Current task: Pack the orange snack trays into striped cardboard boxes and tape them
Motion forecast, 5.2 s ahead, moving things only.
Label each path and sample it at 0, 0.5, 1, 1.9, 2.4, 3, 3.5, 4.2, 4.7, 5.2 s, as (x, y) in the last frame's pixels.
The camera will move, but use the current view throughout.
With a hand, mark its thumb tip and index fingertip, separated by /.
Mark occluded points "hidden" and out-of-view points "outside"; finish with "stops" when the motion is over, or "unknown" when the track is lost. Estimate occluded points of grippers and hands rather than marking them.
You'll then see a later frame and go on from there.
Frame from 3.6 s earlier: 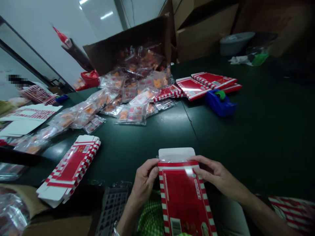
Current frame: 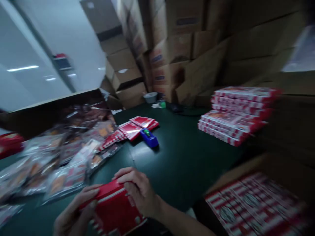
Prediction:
red striped cardboard box: (116, 208) (107, 209) (99, 210) (99, 204) (114, 212) outside (210, 118) hidden hidden hidden
red striped cardboard box: (130, 130) (130, 130) (130, 130) (130, 130) (130, 130) (130, 130) (130, 130) (130, 130) (122, 129) (142, 175)
wrapped orange snack tray: (66, 181) (66, 181) (66, 181) (66, 181) (66, 181) (66, 181) (66, 181) (66, 181) (66, 181) (71, 188)
right hand: (123, 189)/(113, 189) (153, 130)/(154, 132) (148, 133)/(150, 133) (126, 168)/(137, 176) (117, 211)/(128, 217) unknown

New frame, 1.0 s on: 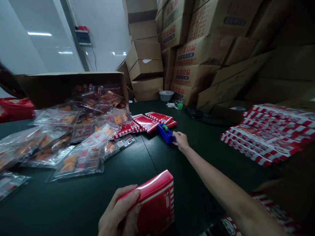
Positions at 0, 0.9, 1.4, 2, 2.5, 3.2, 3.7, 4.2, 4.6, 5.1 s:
red striped cardboard box: (150, 205) (156, 199) (170, 211) outside (256, 132) hidden hidden hidden hidden hidden
red striped cardboard box: (145, 122) (145, 122) (145, 122) (145, 122) (145, 122) (145, 122) (143, 120) (160, 171) (159, 173) (170, 199)
wrapped orange snack tray: (79, 163) (79, 163) (79, 163) (79, 163) (79, 163) (79, 163) (79, 163) (86, 166) (83, 197) (97, 218)
left hand: (136, 203)/(139, 193) (143, 212)/(151, 205) (165, 230)/(178, 230) (164, 235)/(155, 211) unknown
right hand: (172, 130)/(172, 131) (188, 167)/(195, 178) (181, 213)/(179, 219) unknown

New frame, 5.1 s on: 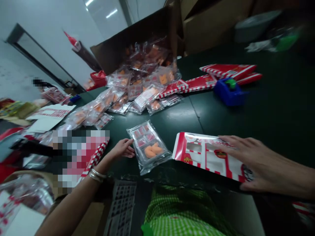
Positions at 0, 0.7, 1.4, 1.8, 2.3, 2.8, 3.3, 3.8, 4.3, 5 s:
red striped cardboard box: (214, 156) (201, 156) (193, 155) (193, 149) (193, 154) (190, 152) (178, 152) (206, 151) (190, 200) (184, 207)
wrapped orange snack tray: (149, 146) (148, 166) (149, 158) (154, 146) (154, 154) (159, 150) (172, 150) hidden hidden hidden
left hand: (136, 138)/(133, 143) (149, 143)/(147, 142) (156, 144)/(163, 140) (160, 133)/(163, 130) (151, 147)/(159, 142) (152, 143)/(155, 135) (165, 147)/(164, 145) (161, 126)/(159, 109) (168, 161)/(171, 155) (170, 164)/(167, 165)
right hand: (236, 179)/(211, 148) (225, 176)/(203, 143) (216, 170)/(193, 142) (216, 167)/(194, 137) (215, 166)/(194, 140) (211, 165)/(189, 140) (202, 172)/(180, 139) (215, 133)/(205, 111) (209, 169)/(199, 164) (193, 169)/(197, 172)

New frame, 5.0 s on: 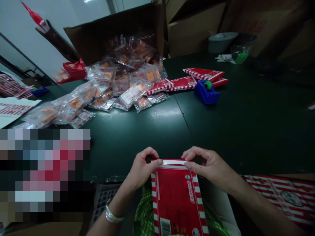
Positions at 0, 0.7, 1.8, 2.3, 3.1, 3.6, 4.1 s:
red striped cardboard box: (177, 198) (178, 193) hidden hidden (192, 138) (205, 146) (178, 146)
right hand: (184, 160)/(187, 162) (193, 168)/(186, 160) (215, 84)/(215, 87) (211, 92)/(210, 94) (220, 152)/(219, 164) (200, 144)/(196, 146) (191, 155)/(189, 144)

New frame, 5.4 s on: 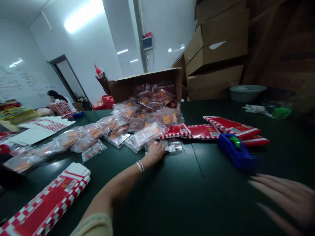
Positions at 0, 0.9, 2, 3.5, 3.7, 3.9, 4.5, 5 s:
red striped cardboard box: (175, 131) (236, 213) outside outside (200, 235) (204, 233) (176, 235) outside
wrapped orange snack tray: (166, 147) (139, 174) (148, 196) outside (138, 230) (150, 215) outside hidden
left hand: (165, 153)/(165, 148) (129, 166)/(133, 167) (128, 192)/(123, 194) (142, 214)/(156, 199) (154, 210)/(167, 207) (152, 187)/(156, 184) (157, 213)/(155, 204) (151, 206)/(148, 175)

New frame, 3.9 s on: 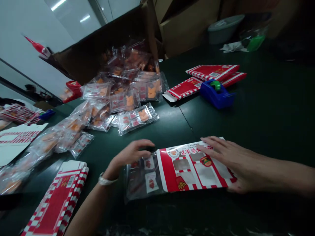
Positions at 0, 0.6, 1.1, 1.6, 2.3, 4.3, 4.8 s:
red striped cardboard box: (196, 167) (175, 178) (200, 167) outside outside hidden hidden
wrapped orange snack tray: (150, 175) (171, 182) hidden hidden hidden hidden hidden
left hand: (148, 154)/(151, 149) (156, 171)/(154, 164) (143, 174)/(134, 147) (177, 204)/(174, 187) (191, 216)/(192, 215) unknown
right hand: (225, 180)/(197, 147) (208, 191)/(178, 154) (219, 187)/(199, 163) (216, 204)/(203, 177) (243, 217)/(233, 208) (226, 95)/(227, 93) (236, 93)/(233, 94)

